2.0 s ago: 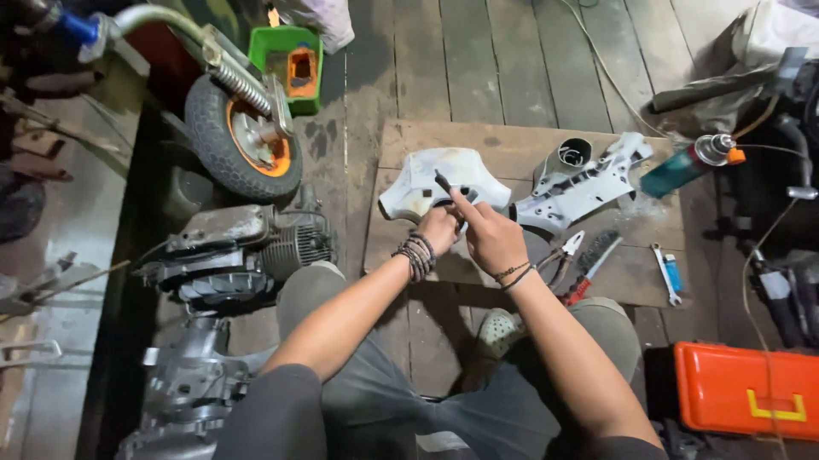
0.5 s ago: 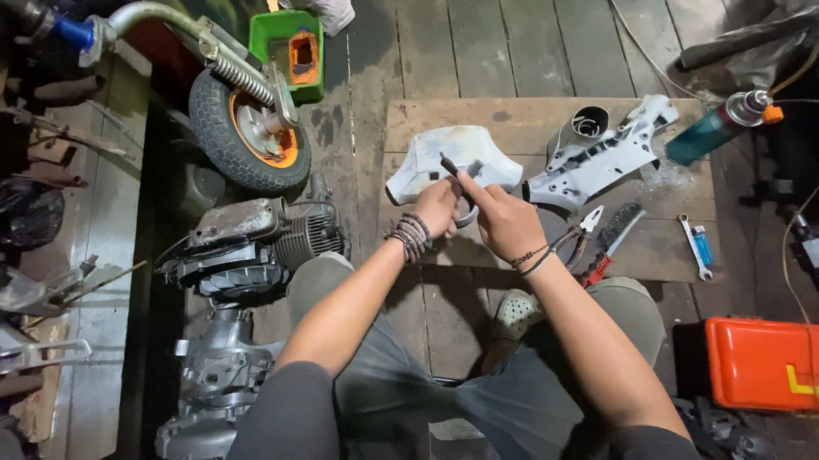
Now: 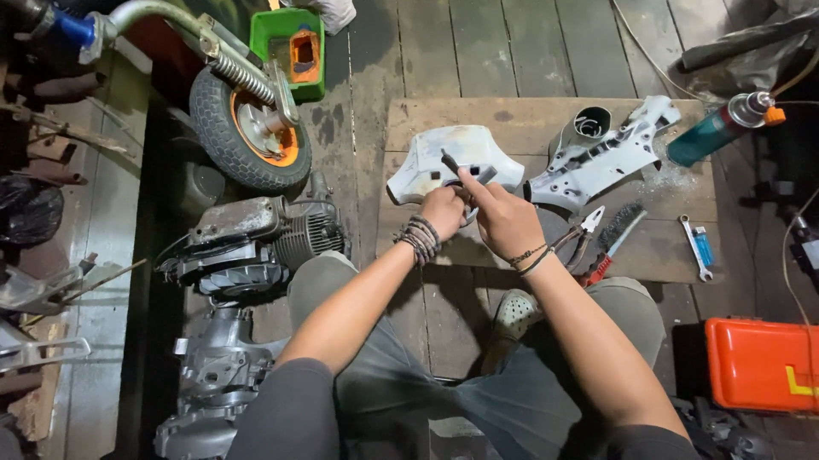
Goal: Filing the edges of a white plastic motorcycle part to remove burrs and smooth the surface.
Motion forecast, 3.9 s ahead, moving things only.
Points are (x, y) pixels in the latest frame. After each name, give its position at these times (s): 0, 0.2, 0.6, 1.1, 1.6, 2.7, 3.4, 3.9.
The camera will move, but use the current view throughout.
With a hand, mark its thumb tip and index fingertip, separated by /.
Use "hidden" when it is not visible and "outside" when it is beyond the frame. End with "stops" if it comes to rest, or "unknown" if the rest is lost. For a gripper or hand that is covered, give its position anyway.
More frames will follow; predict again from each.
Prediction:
flat metal file: (464, 167) (461, 166) (454, 161) (451, 160) (456, 163) (479, 184) (469, 167) (483, 178)
left hand: (462, 198)/(468, 215) (447, 182)/(454, 197) (440, 178)/(449, 198) (439, 173)/(449, 196) (441, 181)/(447, 197) (458, 202)/(466, 212) (446, 190)/(455, 202) (457, 196)/(459, 212)

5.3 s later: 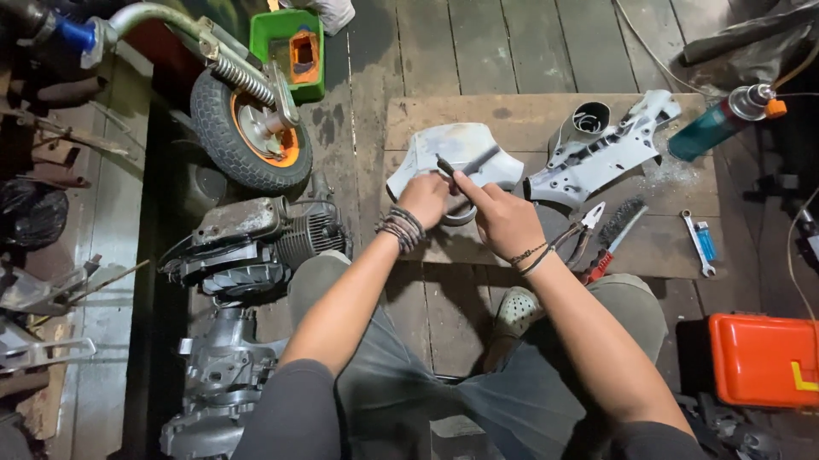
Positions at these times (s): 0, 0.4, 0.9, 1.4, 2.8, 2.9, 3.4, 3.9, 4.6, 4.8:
flat metal file: (473, 165) (466, 157) (470, 163) (478, 171) (463, 150) (467, 153) (450, 145) (468, 155) (458, 150) (445, 144)
left hand: (448, 182)/(447, 193) (439, 175)/(440, 191) (440, 182)/(443, 192) (446, 186)/(450, 198) (445, 177)/(455, 194) (450, 178)/(457, 197) (436, 172)/(452, 175) (450, 177)/(462, 185) (445, 170)/(453, 186) (436, 160)/(449, 170)

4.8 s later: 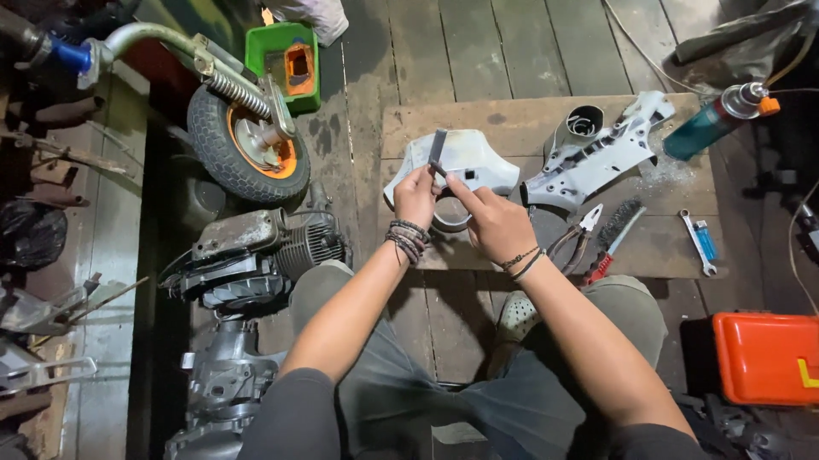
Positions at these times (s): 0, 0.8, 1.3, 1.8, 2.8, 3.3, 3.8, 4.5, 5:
flat metal file: (435, 152) (434, 157) (458, 170) (440, 160) (449, 160) (441, 159) (458, 168) (447, 168) (441, 171)
left hand: (427, 169)/(440, 178) (423, 170)/(438, 193) (446, 184)/(451, 204) (429, 174)/(446, 192) (438, 179)/(453, 192) (433, 172)/(449, 176) (447, 187)/(463, 199) (437, 185)/(447, 197) (439, 169)/(445, 202)

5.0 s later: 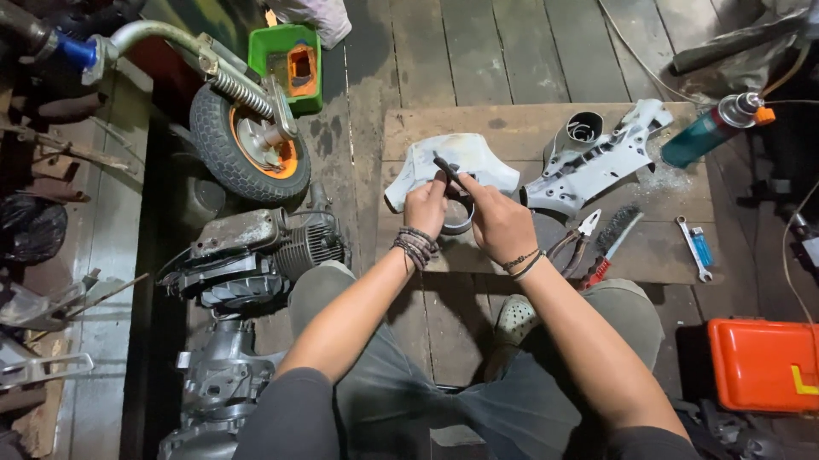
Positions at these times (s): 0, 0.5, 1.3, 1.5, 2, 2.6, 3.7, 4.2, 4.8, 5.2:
black wire brush: (450, 172) (456, 174) (457, 176) (456, 177) (458, 179) (450, 189) (458, 182) (469, 176) (468, 184) (487, 171)
flat metal file: (442, 176) (435, 170) (440, 179) (441, 181) (444, 187) (437, 187) (445, 198) (439, 188) (465, 198) (474, 200)
left hand: (439, 175)/(445, 207) (429, 165)/(447, 194) (438, 171)/(456, 208) (428, 165)/(445, 204) (434, 171)/(455, 203) (429, 170)/(434, 171) (437, 179)/(452, 197) (428, 173)/(452, 186) (465, 199)/(468, 207) (471, 199)/(469, 218)
right hand: (482, 205)/(462, 173) (478, 207)/(467, 171) (477, 206)/(469, 172) (477, 208)/(468, 173) (480, 211)/(471, 172) (469, 222)/(464, 182) (471, 218)/(466, 186) (479, 210)/(476, 181) (472, 203)/(479, 212) (487, 194)/(491, 207)

